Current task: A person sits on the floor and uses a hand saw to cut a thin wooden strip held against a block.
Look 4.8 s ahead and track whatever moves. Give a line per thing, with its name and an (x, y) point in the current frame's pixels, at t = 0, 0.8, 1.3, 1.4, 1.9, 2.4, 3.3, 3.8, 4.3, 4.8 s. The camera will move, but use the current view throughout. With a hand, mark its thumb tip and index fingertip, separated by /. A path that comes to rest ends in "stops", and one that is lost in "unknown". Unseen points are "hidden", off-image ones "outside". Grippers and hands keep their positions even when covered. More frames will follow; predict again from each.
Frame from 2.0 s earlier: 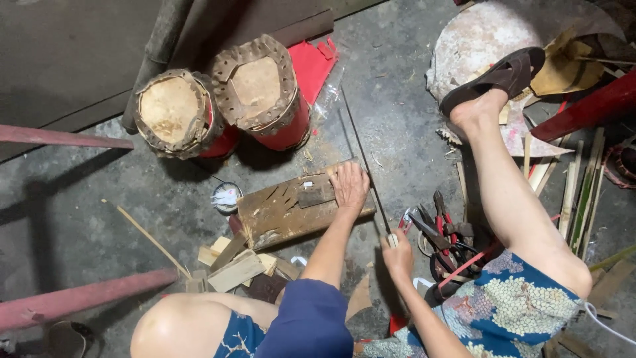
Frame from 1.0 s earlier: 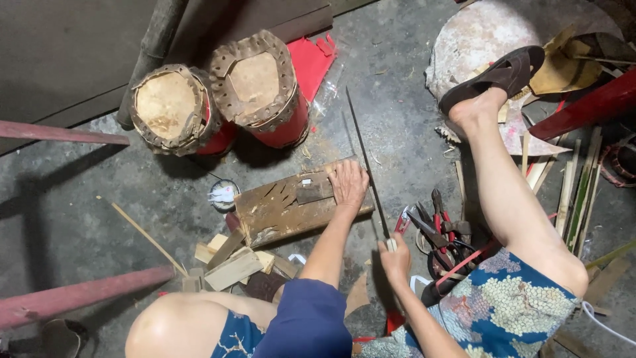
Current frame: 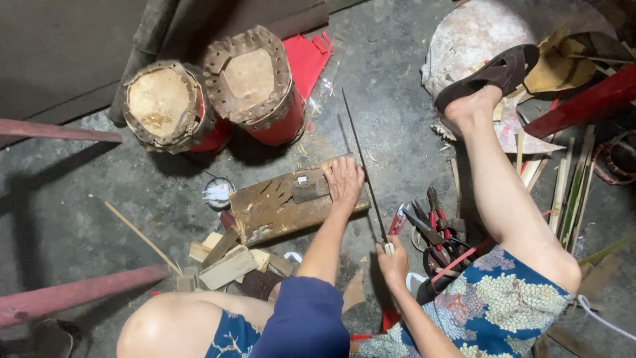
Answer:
hand saw: (369, 187) (366, 170) (369, 186) (370, 185) (368, 185) (370, 187) (370, 187) (368, 183) (363, 168) (365, 179)
right hand: (377, 246)/(383, 239) (375, 228)/(382, 221) (378, 246)/(383, 239) (378, 246)/(383, 239) (378, 243)/(384, 239) (379, 247)/(384, 241) (380, 248)/(386, 244) (377, 243)/(384, 237) (374, 228)/(379, 223) (375, 234)/(380, 229)

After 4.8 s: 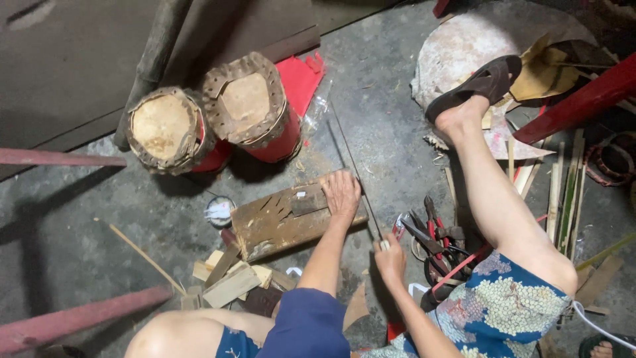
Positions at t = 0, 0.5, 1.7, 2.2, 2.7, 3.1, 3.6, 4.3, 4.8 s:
right hand: (374, 243)/(379, 239) (376, 254)/(382, 247) (382, 256)/(387, 248) (381, 257)/(386, 253) (381, 249)/(386, 243) (378, 246)/(387, 235) (374, 239)/(379, 231) (378, 248)/(386, 241) (372, 240)/(379, 234)

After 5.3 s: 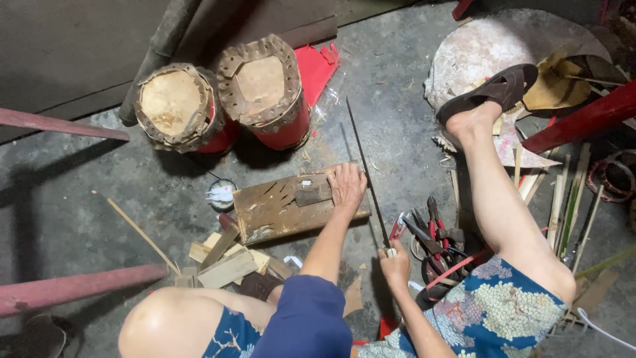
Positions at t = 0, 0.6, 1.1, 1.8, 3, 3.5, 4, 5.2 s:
hand saw: (372, 191) (371, 190) (370, 180) (370, 183) (373, 182) (363, 174) stops
left hand: (362, 173)/(356, 175) (361, 171)/(355, 173) (363, 169)/(356, 171) (361, 170)/(355, 171) (362, 169)/(356, 171) (354, 170)/(352, 169) (98, 303)/(81, 340) (157, 192)/(157, 179)
right hand: (380, 251)/(384, 245) (379, 251)/(385, 245) (378, 240)/(384, 235) (378, 243)/(383, 237) (378, 241)/(383, 236) (373, 237)/(384, 224) (389, 267)/(386, 255) (539, 109)/(505, 97)

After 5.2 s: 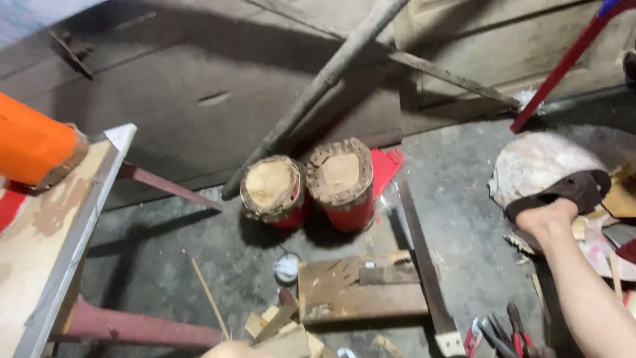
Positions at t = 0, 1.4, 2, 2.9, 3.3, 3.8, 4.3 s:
hand saw: (426, 273) (386, 219) (408, 214) (389, 224) (387, 228) (386, 234) (386, 233)
left hand: (228, 192)/(232, 180) (367, 218)/(365, 211) (377, 210)/(372, 211) stops
right hand: (568, 170)/(535, 157) (536, 140)/(520, 133) (534, 137)/(516, 132) (532, 140)/(519, 137) (537, 143)/(524, 143) (536, 144)/(519, 140) (534, 139)/(518, 137)

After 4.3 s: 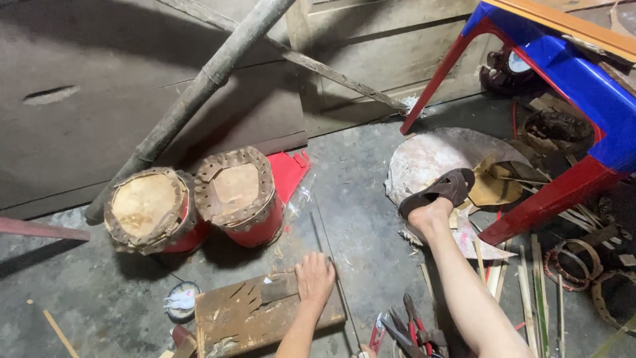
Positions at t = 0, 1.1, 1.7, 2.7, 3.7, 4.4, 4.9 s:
hand saw: (341, 294) (341, 282) (344, 282) (343, 286) (345, 299) (346, 290) (346, 293)

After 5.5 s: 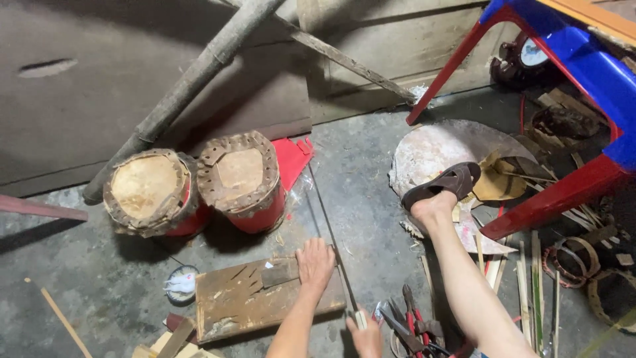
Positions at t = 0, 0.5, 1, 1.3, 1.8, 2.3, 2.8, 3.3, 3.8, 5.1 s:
hand saw: (339, 257) (343, 278) (344, 284) (345, 280) (345, 287) (343, 278) (339, 258) (339, 271) (345, 290) (342, 283)

